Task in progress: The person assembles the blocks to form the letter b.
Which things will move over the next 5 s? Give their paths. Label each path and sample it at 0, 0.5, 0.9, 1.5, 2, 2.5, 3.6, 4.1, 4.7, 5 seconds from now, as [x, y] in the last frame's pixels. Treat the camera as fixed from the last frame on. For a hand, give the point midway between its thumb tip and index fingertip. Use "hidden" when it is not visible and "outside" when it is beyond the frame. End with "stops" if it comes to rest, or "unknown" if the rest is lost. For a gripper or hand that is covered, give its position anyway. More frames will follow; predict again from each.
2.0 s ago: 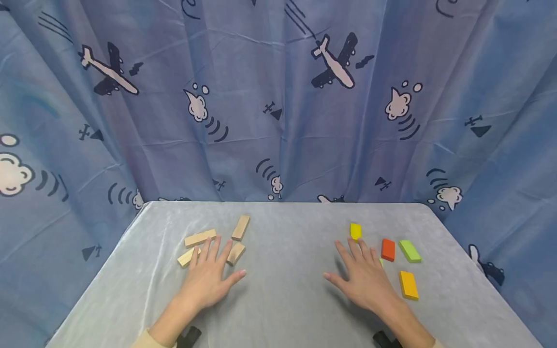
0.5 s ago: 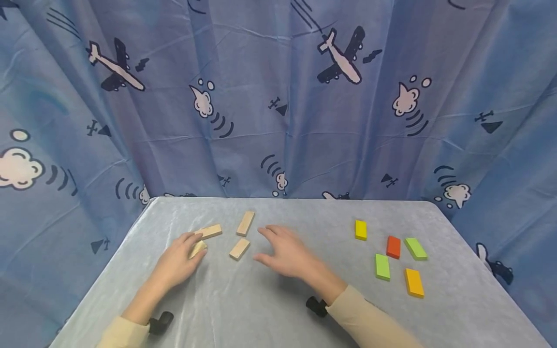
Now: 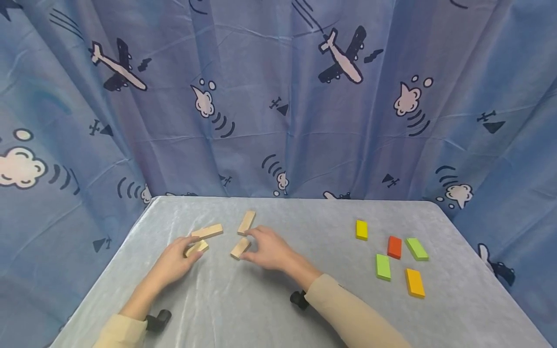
plain wooden block: [240, 248] [240, 248] [240, 248] [249, 256] [265, 267] [280, 263] [294, 259] stops
pale wooden block: [197, 249] [197, 249] [198, 249] [198, 250] [199, 250] [202, 251] [204, 252] [209, 253] [230, 257] [244, 260]
left hand: [210, 243] [210, 247] [211, 248] [212, 249] [212, 251] [215, 252] [216, 252] [221, 254] [242, 256] [255, 260]
right hand: [253, 243] [247, 245] [248, 247] [256, 257] [272, 267] [287, 263] [302, 260] stops

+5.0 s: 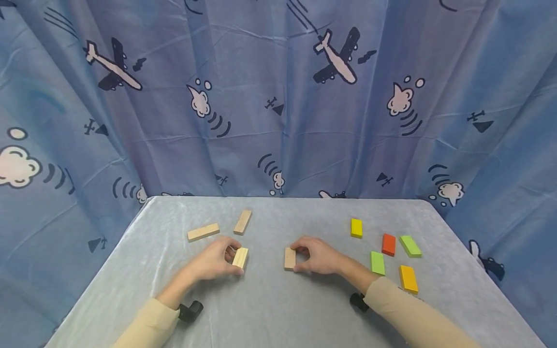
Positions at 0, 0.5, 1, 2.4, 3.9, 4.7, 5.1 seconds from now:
pale wooden block: [240, 258] [259, 264] [279, 277] [287, 285] stops
left hand: [251, 258] [271, 264] [291, 279] [296, 286] [256, 221] [252, 216] [255, 219]

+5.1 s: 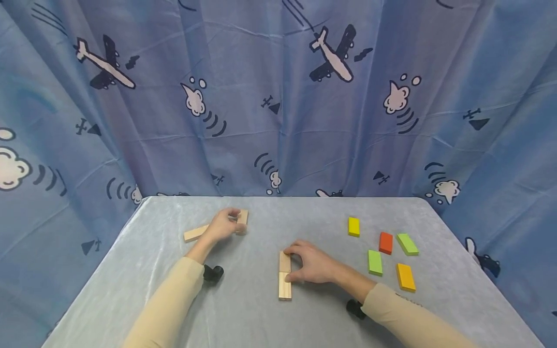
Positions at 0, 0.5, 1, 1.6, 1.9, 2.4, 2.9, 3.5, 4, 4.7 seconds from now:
long plain wooden block: [242, 221] [242, 222] [243, 221] [251, 226] [257, 228] [268, 228] [281, 230] [284, 237] stops
left hand: [252, 219] [254, 219] [255, 220] [263, 225] [269, 228] [281, 228] [293, 231] [296, 236] [296, 236] [284, 236]
right hand: [293, 265] [293, 265] [293, 266] [296, 269] [296, 275] stops

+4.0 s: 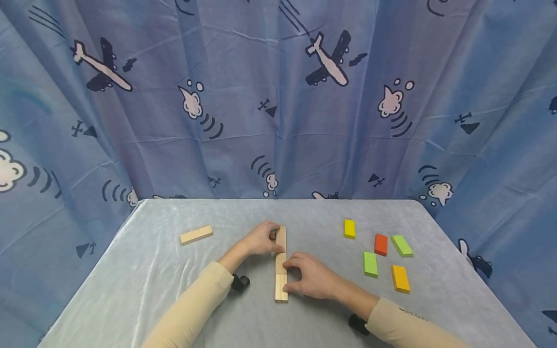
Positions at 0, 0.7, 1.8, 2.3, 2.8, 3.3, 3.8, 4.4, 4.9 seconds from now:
long plain wooden block: [197, 235] [197, 235] [197, 235] [203, 233] [201, 235] [203, 235] [211, 233] [233, 230] [249, 227]
left hand: [292, 237] [280, 238] [221, 224] [212, 229] [213, 232] [215, 235] [223, 232] [245, 229] [261, 226]

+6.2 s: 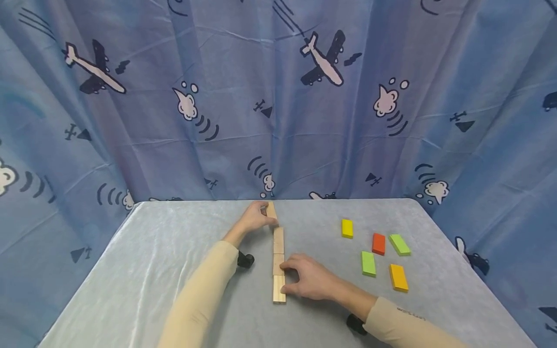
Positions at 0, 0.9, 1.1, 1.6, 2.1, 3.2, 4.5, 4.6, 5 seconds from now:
left hand: [283, 212] [288, 214] [288, 215] [286, 217] [285, 218] [282, 219] [282, 236] [282, 238] [282, 242]
right hand: [289, 279] [289, 279] [289, 279] [287, 281] [285, 283] [285, 282] [352, 268] [356, 265] [366, 258]

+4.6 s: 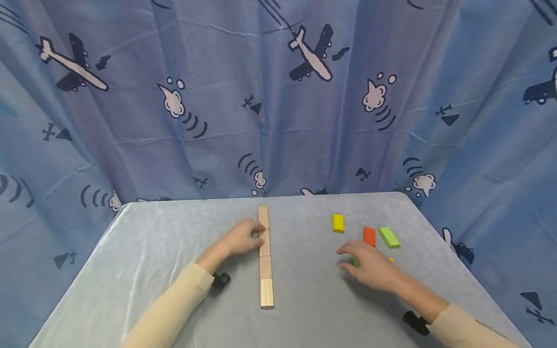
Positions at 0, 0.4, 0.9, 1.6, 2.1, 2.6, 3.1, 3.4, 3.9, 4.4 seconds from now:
light green block: [357, 261] [357, 261] [358, 258] [350, 254] [339, 251] [320, 248] [303, 244] [294, 242] [285, 242] [280, 243]
right hand: [347, 260] [357, 252] [363, 256] [362, 254] [351, 251] [333, 247] [316, 244] [307, 242] [297, 241] [292, 242]

